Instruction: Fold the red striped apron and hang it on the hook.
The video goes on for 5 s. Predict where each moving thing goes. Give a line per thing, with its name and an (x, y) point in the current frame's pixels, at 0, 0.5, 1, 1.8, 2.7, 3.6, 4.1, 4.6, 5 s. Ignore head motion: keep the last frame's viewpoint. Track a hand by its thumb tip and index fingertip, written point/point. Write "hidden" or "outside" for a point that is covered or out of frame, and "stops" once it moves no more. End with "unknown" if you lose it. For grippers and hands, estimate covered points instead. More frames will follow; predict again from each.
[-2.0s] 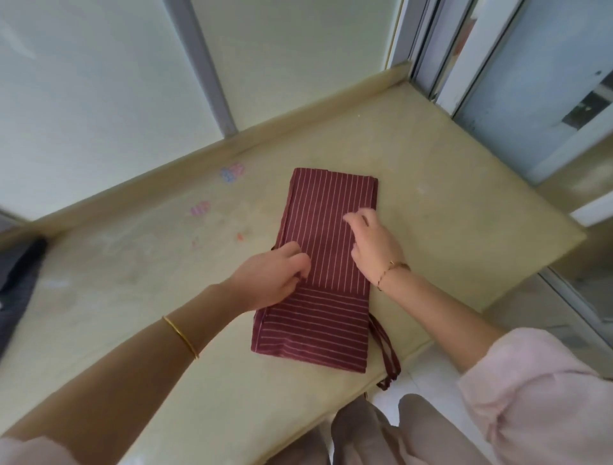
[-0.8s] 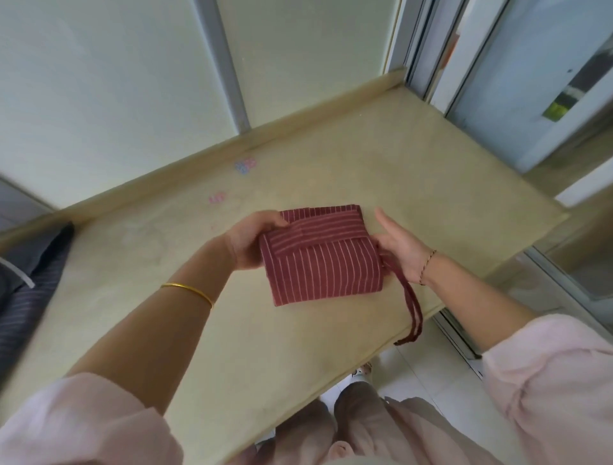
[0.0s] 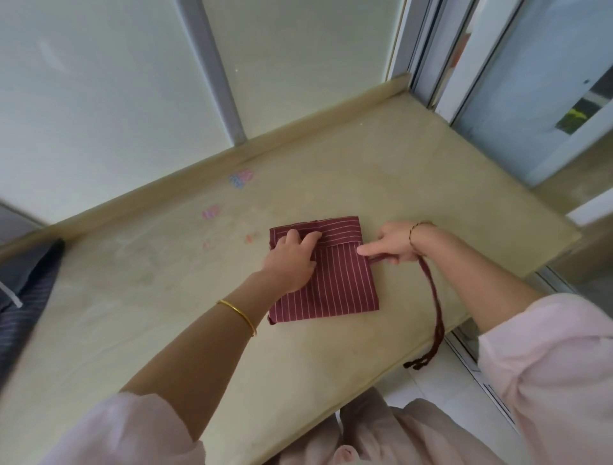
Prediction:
red striped apron: (324, 270) (320, 269) (318, 270) (320, 274) (317, 280) (310, 287) (200, 303) (149, 305) (163, 289)
left hand: (314, 255)/(319, 226) (281, 265)/(265, 284) (283, 325)/(270, 326) (305, 245)/(297, 207) (302, 294)/(301, 290) (315, 257)/(313, 247) (186, 268)/(199, 263) (139, 282)/(148, 291) (150, 264)/(162, 267)
right hand: (354, 250)/(387, 261) (339, 250)/(347, 259) (332, 301)/(333, 286) (331, 236)/(329, 221) (337, 273)/(336, 260) (307, 249)/(322, 243) (248, 232)/(232, 233) (168, 228)/(155, 218) (159, 217)/(155, 211)

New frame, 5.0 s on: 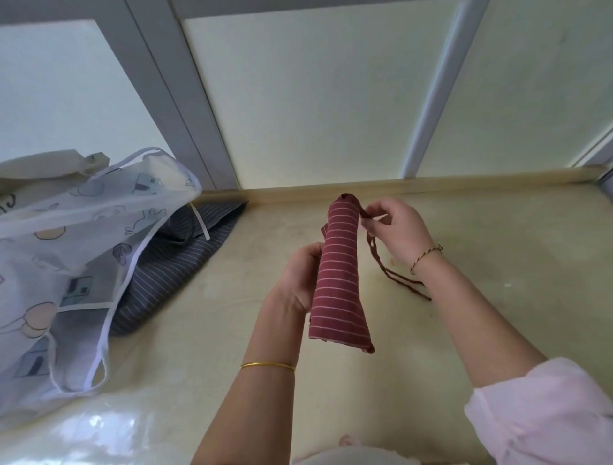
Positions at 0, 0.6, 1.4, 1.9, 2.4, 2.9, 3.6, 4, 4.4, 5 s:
red striped apron: (339, 274) (346, 262) (356, 264) (346, 252) (360, 252) (368, 296) (372, 269) (390, 291) (363, 307) (370, 314)
left hand: (336, 250)/(345, 256) (342, 236)/(352, 243) (347, 239)/(369, 249) (325, 240)/(352, 237) (332, 268)/(332, 279) (352, 259)/(350, 268) (341, 241)/(345, 250) (351, 278)/(354, 284) (334, 303)/(323, 311) (352, 296)/(364, 283)
right hand: (362, 216)/(361, 211) (374, 227)/(364, 223) (355, 237)/(363, 207) (367, 223)/(358, 231) (371, 245)/(382, 249) (360, 282)/(362, 269) (358, 296)/(354, 307) (400, 247)/(380, 258) (370, 291)/(360, 274) (386, 283)/(373, 274)

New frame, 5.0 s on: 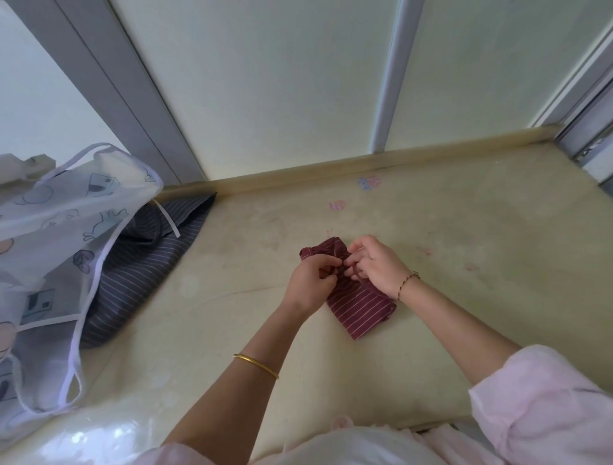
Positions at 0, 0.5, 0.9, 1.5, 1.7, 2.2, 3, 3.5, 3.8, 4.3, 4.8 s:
red striped apron: (351, 291) (350, 292) (349, 289) (346, 291) (344, 290) (331, 289) (329, 288) (326, 289) (325, 289) (324, 291) (321, 292)
left hand: (331, 276)/(341, 261) (332, 258)/(345, 267) (327, 255)/(340, 261) (330, 269)/(337, 260) (319, 268)/(332, 260) (317, 262)/(312, 265) (288, 274)/(287, 278) (327, 265)/(329, 264) (326, 262)/(327, 263) (312, 255)/(312, 258) (306, 265)/(305, 251)
right hand: (363, 259)/(350, 251) (346, 268)/(343, 267) (341, 252)/(342, 252) (336, 271)/(337, 270) (338, 258)/(335, 260) (332, 263)/(328, 264) (337, 256)/(337, 265) (339, 259)/(348, 268) (330, 243)/(325, 254) (325, 264)/(325, 255) (320, 262)/(314, 261)

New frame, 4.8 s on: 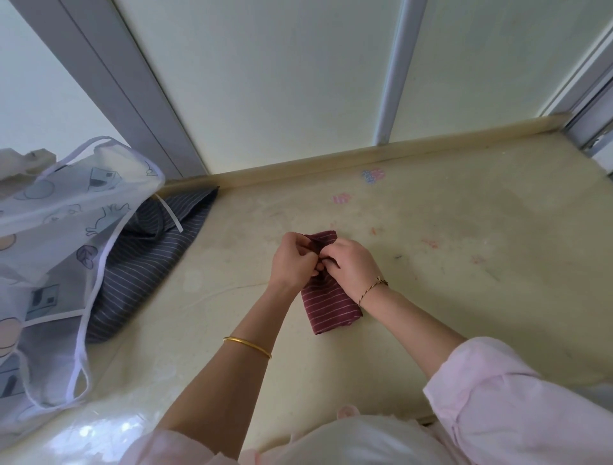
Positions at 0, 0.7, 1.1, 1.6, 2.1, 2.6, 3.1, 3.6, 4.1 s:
red striped apron: (326, 286) (320, 276) (325, 277) (320, 274) (315, 277) (305, 250) outside hidden outside
left hand: (311, 259)/(309, 245) (312, 254)/(317, 252) (312, 256)/(315, 261) (303, 256)/(298, 262) (295, 260)/(297, 251) (297, 205)/(294, 197) outside unknown
right hand: (324, 256)/(319, 255) (328, 259)/(324, 255) (328, 258)/(326, 255) (340, 261)/(342, 253) (336, 257)/(350, 246) (316, 204)/(324, 193) outside outside outside

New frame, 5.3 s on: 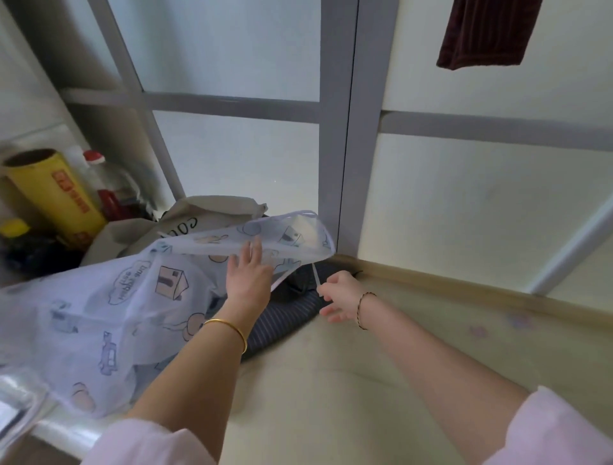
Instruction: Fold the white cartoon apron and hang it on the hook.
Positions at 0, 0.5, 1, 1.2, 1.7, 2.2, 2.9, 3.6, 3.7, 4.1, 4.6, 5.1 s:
white cartoon apron: (134, 312) (285, 332) (373, 417) (385, 423) (405, 448) (398, 406) (375, 413) outside outside outside outside outside
left hand: (261, 279)/(266, 271) (359, 246)/(363, 241) (393, 334)/(373, 315) (385, 367)/(370, 319) (441, 337)/(407, 319) (379, 270)/(392, 248) (399, 241)/(389, 247) (389, 248)/(395, 259) (386, 255)/(398, 275) outside outside outside
right hand: (319, 289)/(328, 281) (354, 265)/(350, 268) (473, 335)/(455, 346) (506, 347)/(494, 376) (530, 369)/(527, 382) (540, 309)/(562, 319) (508, 341)/(514, 355) unknown

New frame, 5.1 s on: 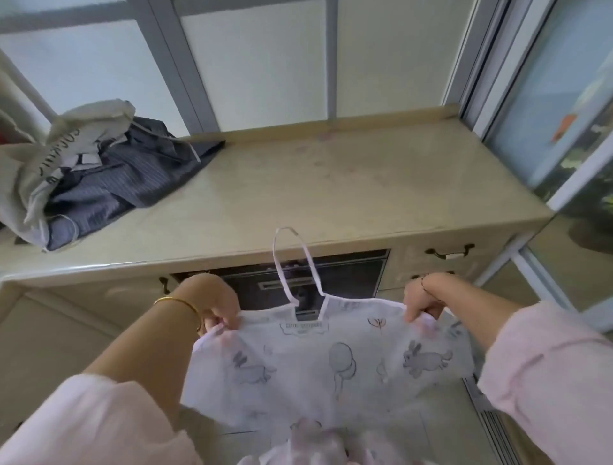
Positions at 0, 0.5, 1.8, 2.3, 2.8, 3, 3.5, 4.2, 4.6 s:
white cartoon apron: (326, 364) (278, 327) (317, 99) (286, 149) (287, 172) (287, 176) (290, 156) (303, 152) (306, 186)
left hand: (225, 333)/(220, 342) (206, 271)/(201, 268) outside (337, 146)/(335, 145) (309, 190)/(304, 185) (319, 218)/(306, 210) (298, 195)/(298, 194) (291, 188)/(291, 169) (261, 232)/(266, 237)
right hand: (412, 329)/(420, 331) (379, 239)/(389, 246) (412, 92)/(416, 99) (432, 128)/(460, 112) (330, 193)/(334, 183) (338, 188)/(336, 179) (361, 199)/(350, 194) (376, 174)/(371, 151) (397, 201)/(400, 205)

